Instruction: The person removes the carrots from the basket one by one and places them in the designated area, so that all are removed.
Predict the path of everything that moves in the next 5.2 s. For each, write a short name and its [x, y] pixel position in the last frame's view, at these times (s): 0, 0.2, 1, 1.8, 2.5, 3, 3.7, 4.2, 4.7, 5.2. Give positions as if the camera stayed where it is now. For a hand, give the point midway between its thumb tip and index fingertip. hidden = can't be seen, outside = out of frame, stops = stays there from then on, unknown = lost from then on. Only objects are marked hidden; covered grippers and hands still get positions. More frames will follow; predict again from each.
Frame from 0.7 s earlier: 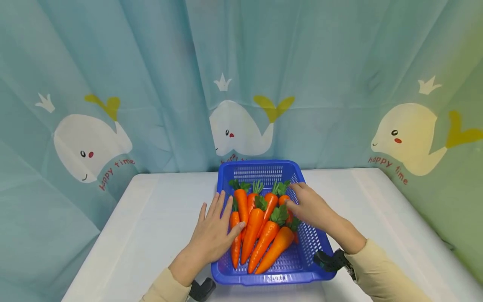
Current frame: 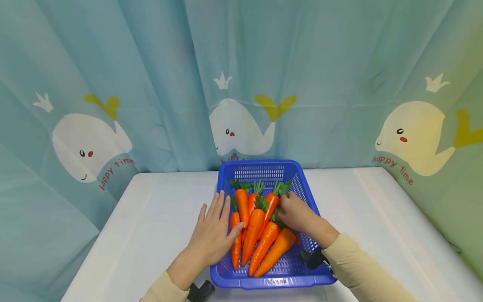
orange carrot with broad leaves: hidden hidden [284, 208] [284, 185] [293, 183] [297, 184] [327, 187] [320, 198] [320, 196] [316, 200]
right hand: [282, 210] [283, 208] [278, 208] [284, 183] [294, 181] [300, 184] [324, 185] [318, 196] [319, 186] [316, 193]

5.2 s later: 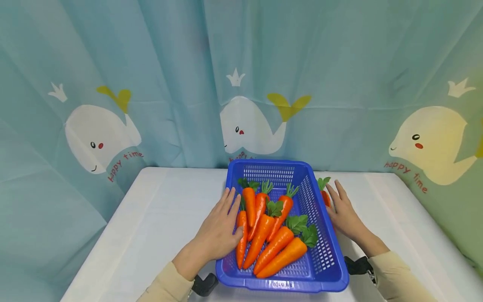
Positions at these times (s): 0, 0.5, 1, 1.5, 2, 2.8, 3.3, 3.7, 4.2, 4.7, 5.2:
orange carrot with spiky stem: [281, 215] [281, 215] [281, 215] [281, 215] [281, 215] [280, 218] [280, 215] [282, 205] [286, 203] [291, 201] [304, 193]
right hand: [326, 196] [325, 182] [321, 179] [297, 185] [287, 195] [280, 204] [271, 207] [279, 202] [277, 205] [287, 200] [302, 193]

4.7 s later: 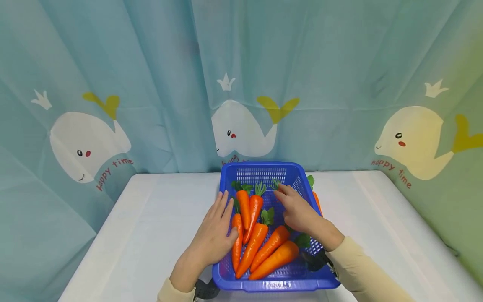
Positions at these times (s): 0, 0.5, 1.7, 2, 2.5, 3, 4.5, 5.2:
orange carrot with spiky stem: [285, 201] [298, 192] [339, 204] [337, 210] [332, 214] [330, 215] [344, 214] [344, 214]
right hand: [280, 201] [295, 193] [335, 198] [333, 207] [330, 211] [328, 210] [317, 172] [280, 177]

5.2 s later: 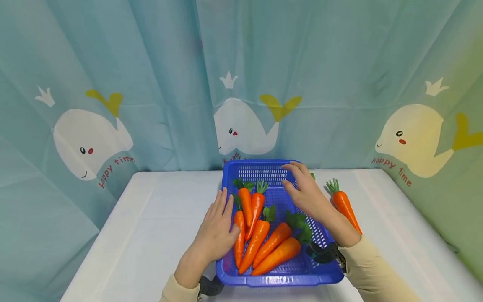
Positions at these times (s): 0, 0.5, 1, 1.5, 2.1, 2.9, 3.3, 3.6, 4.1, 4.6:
short orange carrot with dark leaves: [246, 205] [246, 205] [246, 205] [245, 201] [247, 201] [249, 202] [247, 203] [249, 201] [258, 195] [272, 194]
right hand: [282, 175] [260, 188] [248, 200] [241, 205] [245, 206] [246, 206] [243, 207] [246, 204] [257, 197] [271, 197]

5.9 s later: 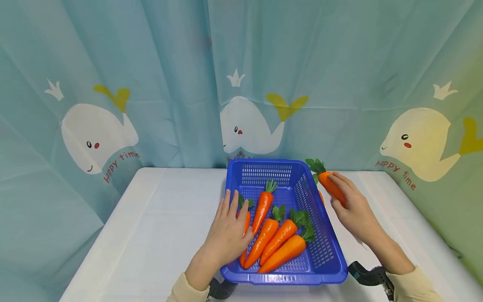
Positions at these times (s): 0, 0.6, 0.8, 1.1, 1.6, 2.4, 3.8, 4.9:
short orange carrot with dark leaves: [334, 189] [341, 199] [340, 202] [337, 206] [331, 209] [337, 216] stops
right hand: [330, 188] [340, 197] [339, 201] [335, 207] [331, 208] [332, 194] [269, 190] [254, 210]

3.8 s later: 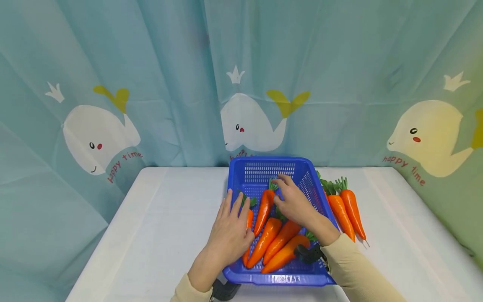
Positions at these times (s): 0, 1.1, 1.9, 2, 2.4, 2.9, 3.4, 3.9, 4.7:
orange carrot with spiky stem: [264, 210] [264, 209] [268, 206] [268, 202] [271, 202] [274, 204] [285, 205] [295, 201] [310, 197]
right hand: [272, 189] [257, 209] [262, 211] [264, 210] [265, 204] [269, 207] [281, 208] [291, 205] [305, 199]

